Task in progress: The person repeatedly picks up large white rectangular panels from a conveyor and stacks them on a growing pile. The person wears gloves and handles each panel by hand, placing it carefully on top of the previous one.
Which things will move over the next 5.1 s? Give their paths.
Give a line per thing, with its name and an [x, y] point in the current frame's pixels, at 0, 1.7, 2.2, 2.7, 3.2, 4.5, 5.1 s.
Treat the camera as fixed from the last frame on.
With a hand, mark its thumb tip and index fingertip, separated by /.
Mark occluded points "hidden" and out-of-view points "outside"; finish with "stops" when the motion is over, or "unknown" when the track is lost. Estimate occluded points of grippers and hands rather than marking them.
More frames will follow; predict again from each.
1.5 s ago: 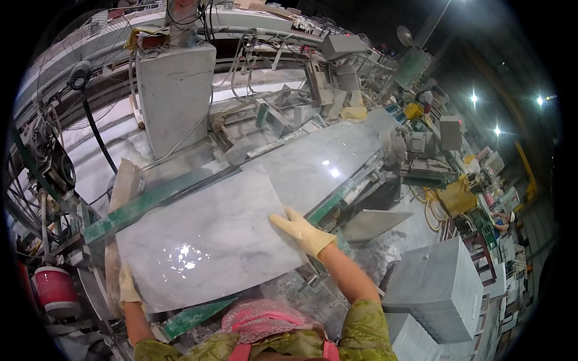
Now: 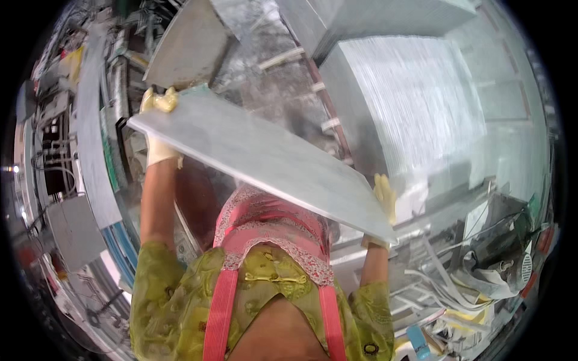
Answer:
white marble panel: [266, 158] [344, 114] stops
left hand: [152, 93]/[162, 104] [288, 61]/[281, 67] [172, 168]/[173, 171] [119, 193]/[115, 191] stops
right hand: [395, 191]/[381, 179] [361, 206]/[352, 211] [346, 183]/[340, 185] [309, 159]/[311, 156] [280, 180]/[285, 175] [273, 165]/[277, 160] [278, 163]/[281, 159]

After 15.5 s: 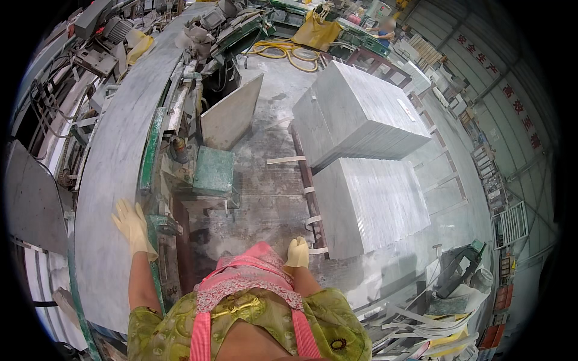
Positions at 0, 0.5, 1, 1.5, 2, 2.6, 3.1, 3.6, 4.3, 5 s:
white marble panel: [105, 240] [105, 240] [105, 240] [105, 240] [105, 240] [107, 284] [109, 276] [107, 261] [107, 266] [107, 268]
right hand: [295, 240]/[297, 239] [296, 240]/[297, 240] [296, 239]/[296, 240] [296, 240]/[297, 240] [291, 235]/[293, 232] [279, 219]/[278, 218] [280, 222]/[280, 223] [283, 229]/[286, 228] stops

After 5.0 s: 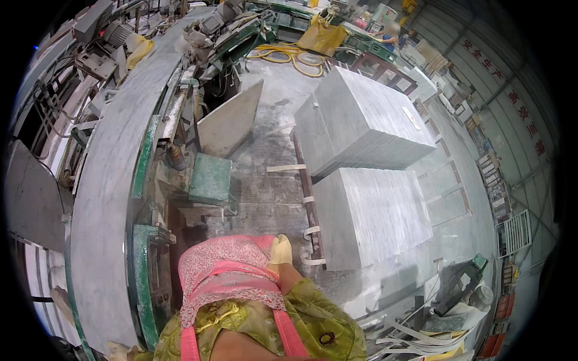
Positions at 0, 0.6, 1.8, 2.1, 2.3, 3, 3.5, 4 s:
white marble panel: [101, 273] [103, 284] [101, 289] [104, 284] [105, 283] [111, 284] [114, 282] [90, 304]
left hand: [105, 332]/[105, 348] [117, 346]/outside [120, 352]/outside [114, 349]/outside [110, 346]/[114, 360] [118, 355]/[117, 360] [122, 351]/[119, 349] [120, 358]/[122, 355]
right hand: [276, 239]/[278, 238] [270, 229]/[271, 230] [272, 228]/[273, 227] [264, 230]/[266, 232] [261, 232]/[263, 234] [247, 227]/[250, 226] [91, 207]/[97, 199] [78, 233]/[87, 220]

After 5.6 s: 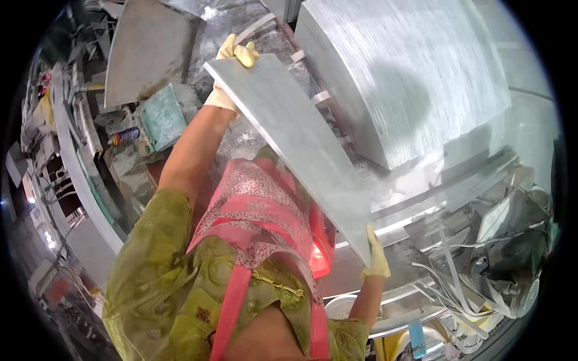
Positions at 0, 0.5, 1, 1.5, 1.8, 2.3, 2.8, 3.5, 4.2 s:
white marble panel: [298, 144] [308, 96] [308, 92] [349, 87] [360, 80] [360, 80] hidden hidden hidden
clear plastic sheet: hidden hidden hidden hidden hidden hidden [423, 121] [490, 207] [455, 131]
left hand: [231, 39]/[243, 59] [273, 27]/[277, 27] [275, 22]/[282, 23] [300, 12]/[300, 17] [318, 9]/[311, 15] [332, 10]/[321, 3] [329, 9]/[327, 18] [457, 110]/[451, 124] [459, 122]/[444, 121]
right hand: [374, 224]/[361, 222] [357, 174]/[349, 178] [357, 168]/[348, 172] [390, 183]/[377, 175] [411, 174]/[414, 180] [395, 129]/[410, 130] [418, 123]/[418, 120] [481, 250]/[476, 233] [474, 306]/[471, 305]

